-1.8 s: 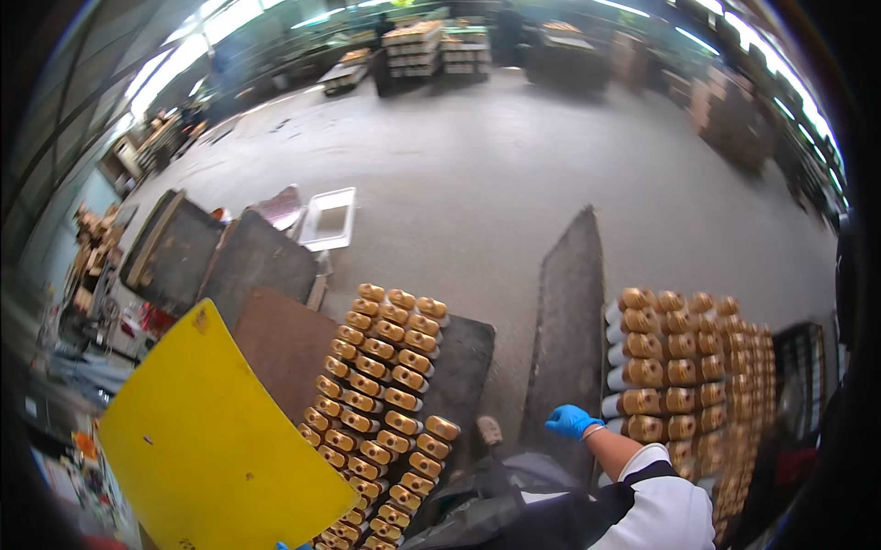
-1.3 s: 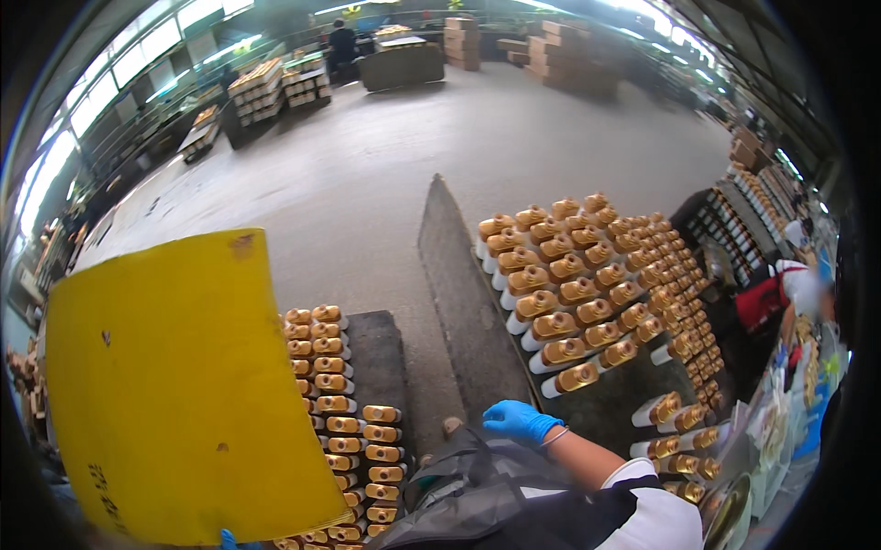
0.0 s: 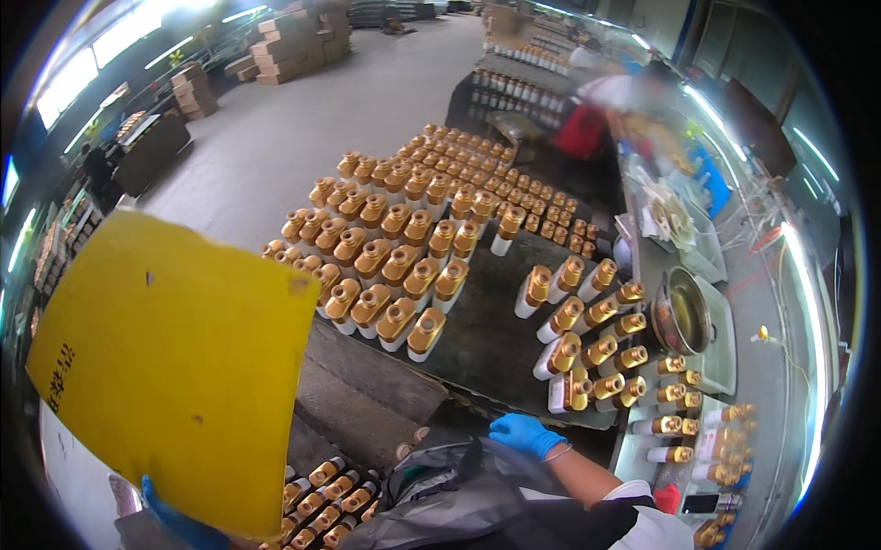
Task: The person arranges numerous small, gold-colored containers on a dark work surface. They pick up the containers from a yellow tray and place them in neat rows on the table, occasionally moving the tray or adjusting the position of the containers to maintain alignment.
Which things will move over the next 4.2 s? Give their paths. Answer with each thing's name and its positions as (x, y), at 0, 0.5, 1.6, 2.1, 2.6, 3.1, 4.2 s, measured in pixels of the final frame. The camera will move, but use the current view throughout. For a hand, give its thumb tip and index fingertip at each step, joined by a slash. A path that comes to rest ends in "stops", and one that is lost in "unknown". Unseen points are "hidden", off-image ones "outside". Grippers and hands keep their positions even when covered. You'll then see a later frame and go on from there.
yellow sheet: (179, 364) (318, 249) (393, 254) stops
gold and white bottle: (533, 290) (533, 290) (535, 339) (533, 280) (543, 314) (525, 325) (421, 370)
gold and white bottle: (560, 319) (560, 319) (560, 319) (560, 319) (563, 314) (568, 317) (469, 316)
gold and white bottle: (570, 390) (570, 390) (579, 388) (568, 391) (578, 409) (574, 409) (575, 392)
left hand: (155, 486)/(154, 470) (264, 320)/(274, 306) (550, 334)/(546, 332) (549, 293)/(543, 290) (557, 306)/(553, 298) (570, 322)/(570, 323) (476, 361)/(474, 351)
right hand: (489, 437)/(491, 428) (523, 452)/(527, 442) (573, 384)/(573, 377) (566, 389)/(569, 375) (558, 378)/(574, 350) (555, 366)/(563, 353) (558, 356)/(560, 339)

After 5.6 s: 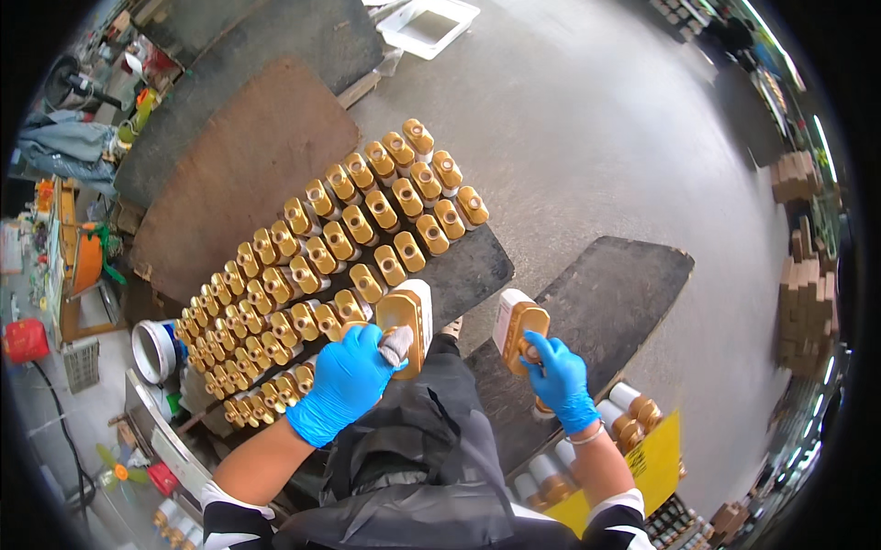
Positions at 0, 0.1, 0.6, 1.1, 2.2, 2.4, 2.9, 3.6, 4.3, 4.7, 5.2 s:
gold and white bottle: (355, 334) (377, 326) (426, 318) (420, 309) (387, 336) (385, 334) (370, 345) (351, 358) (333, 373) (333, 369) (345, 354)
gold and white bottle: (405, 326) (426, 313) (445, 296) (436, 291) (401, 311) (446, 337) stops
gold and white bottle: (520, 330) (518, 310) (496, 288) (472, 278) (451, 299) (451, 299) (451, 299) (435, 330) (442, 320) (445, 319) (439, 328)
gold and white bottle: (542, 403) (545, 369) (518, 316) (494, 292) (504, 269) stops
left hand: (399, 362)/(387, 346) (419, 353)/(410, 338) (450, 316)/(441, 313) (441, 311)/(437, 298) (417, 334)/(406, 317) (401, 364)/(391, 348) (379, 366)/(371, 355) (360, 382)/(354, 366) (347, 397)/(340, 392) (344, 386)/(327, 371) (364, 367)/(363, 351)
right hand: (533, 360)/(530, 337) (531, 336)/(523, 314) (502, 298)/(491, 280) (477, 283)/(462, 271) (506, 278)/(495, 260) (507, 279)/(497, 259) (425, 334)/(408, 321) (402, 358)/(386, 339) (404, 358)/(389, 338) (406, 352)/(393, 332) (405, 350)/(396, 332)

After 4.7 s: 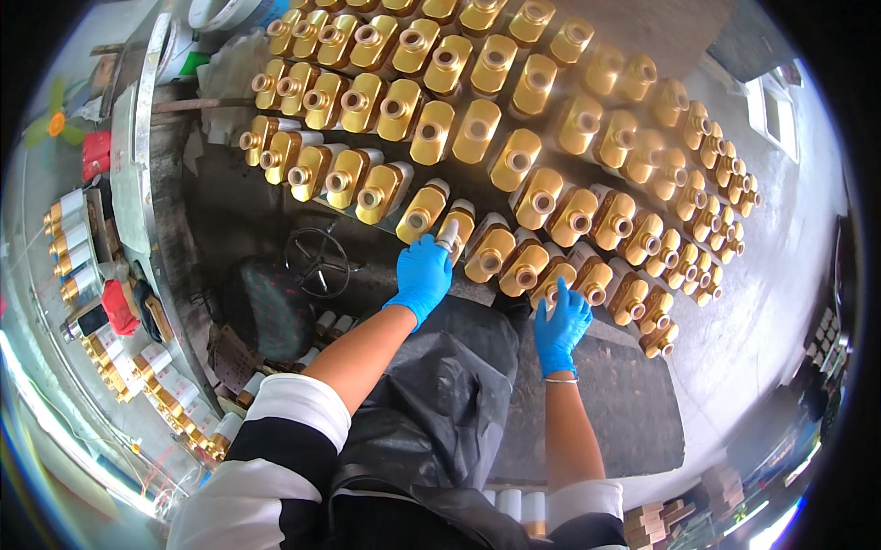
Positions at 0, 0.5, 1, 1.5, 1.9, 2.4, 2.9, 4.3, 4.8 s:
gold and white bottle: (456, 230) (496, 239) (493, 240) (532, 255) (527, 247) (539, 248) (595, 265) (606, 287) (606, 287)
gold and white bottle: (489, 250) (489, 250) (526, 256) (553, 282) (539, 268) (546, 250) (570, 263) stops
gold and white bottle: (553, 279) (537, 275) (518, 265) (546, 262) (549, 263) (553, 256) (582, 269) stops
gold and white bottle: (659, 337) (659, 337) (659, 337) (659, 337) (659, 337) (659, 337) (662, 333) (654, 324) (647, 302)
left hand: (447, 261)/(448, 223) (502, 277)/(521, 261) (516, 278)/(520, 270) (528, 288)/(537, 265) (538, 295)/(545, 282) (559, 282)/(566, 268) (595, 314)/(618, 290) (600, 330)/(620, 313) (556, 355)/(570, 346)
right hand: (544, 304)/(562, 279) (541, 298)/(558, 276) (542, 295)/(551, 280) (573, 297)/(592, 280) (585, 297)/(598, 290) (599, 300)/(615, 291) (642, 320)/(665, 320) (655, 331)/(667, 336) (648, 315)/(653, 314)

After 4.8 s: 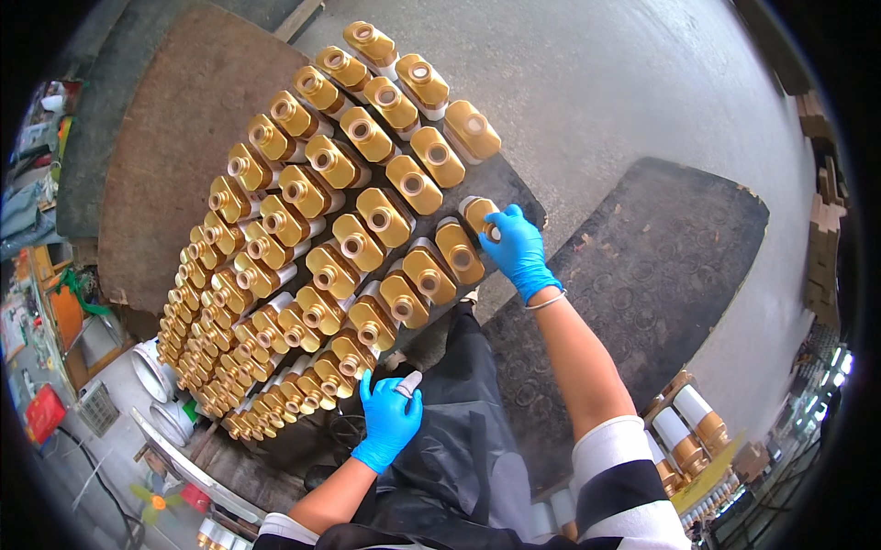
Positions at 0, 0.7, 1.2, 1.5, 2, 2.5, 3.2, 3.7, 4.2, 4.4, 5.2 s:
left hand: (417, 394)/(419, 376) (387, 426)/(389, 412) (278, 448)/(277, 438) (261, 435)/(260, 422) (335, 444)/(346, 435) (282, 453)/(292, 434) (287, 407)/(299, 397) (336, 421)/(349, 412) (271, 427)/(268, 416) (274, 441)/(271, 428) (281, 455)/(279, 443)
right hand: (484, 235)/(490, 223) (481, 250)/(493, 218) (449, 427)/(478, 407) (419, 539)/(449, 528) outside outside outside outside unknown

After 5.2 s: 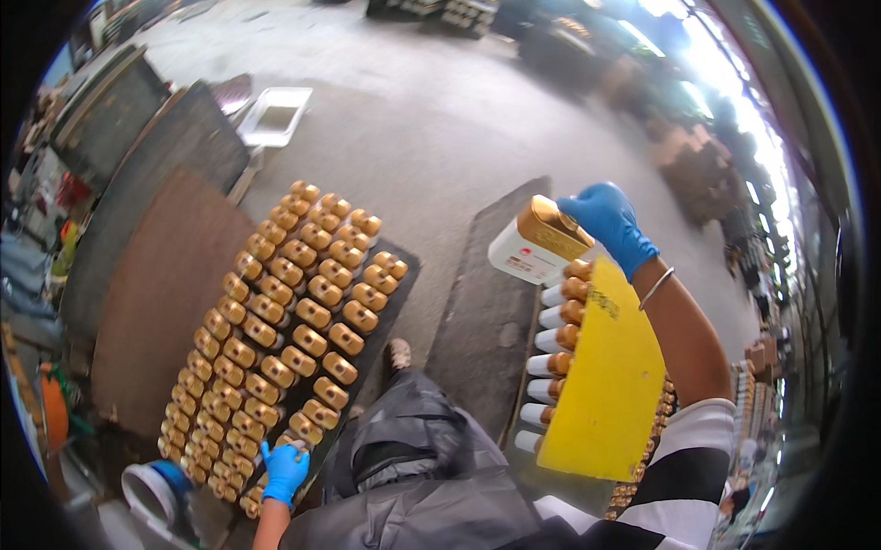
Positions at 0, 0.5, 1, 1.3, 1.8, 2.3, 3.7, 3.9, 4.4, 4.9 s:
large dark plywood board: (489, 316) (489, 316) (489, 316) (489, 316) (489, 316) (489, 316) (489, 316) (489, 316) (489, 316) (479, 297)
gold and white bottle: (541, 242) (431, 259) (395, 248) (392, 251) (397, 248) (397, 247) (397, 247) hidden hidden hidden
left hand: (307, 456)/(303, 449) (323, 498)/(319, 495) (348, 484)/(347, 491) (347, 475)/(344, 483) (326, 486)/(321, 482) (299, 461)/(297, 458) (380, 286)/(374, 290) (398, 250)/(392, 253) (430, 121)/(426, 124) (522, 103)/(525, 107)
right hand: (560, 203)/(574, 219) (438, 253)/(447, 258) (398, 248)/(405, 253) (390, 251)/(401, 257) (397, 258)/(404, 259) (536, 328)/(538, 324) (639, 331)/(632, 350) (647, 256)/(644, 268) (559, 155)/(556, 155) (540, 207)/(524, 209)

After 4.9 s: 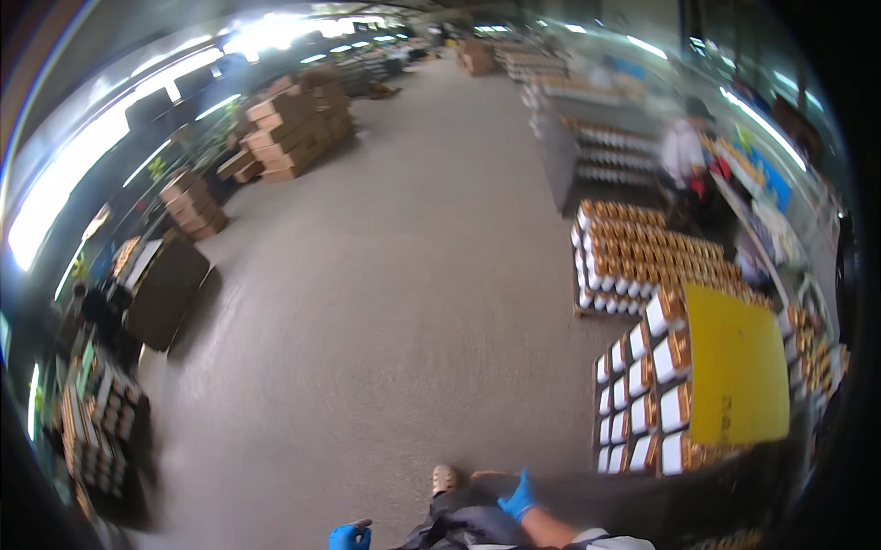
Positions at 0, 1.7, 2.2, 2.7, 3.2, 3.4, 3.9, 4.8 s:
large dark plywood board: (633, 506) (567, 547) (466, 546) (354, 520) (359, 532) (367, 537) (379, 535) (419, 524)
left hand: (367, 537)/(370, 529) (343, 450)/(348, 447) (355, 460)/(363, 460) (312, 380)/(320, 383) (347, 398)/(356, 392) (371, 419)/(375, 411) (391, 436)/(396, 433) (393, 442)/(397, 440)
right hand: (522, 468)/(507, 476) outside outside (237, 549)/(247, 545) outside outside outside outside

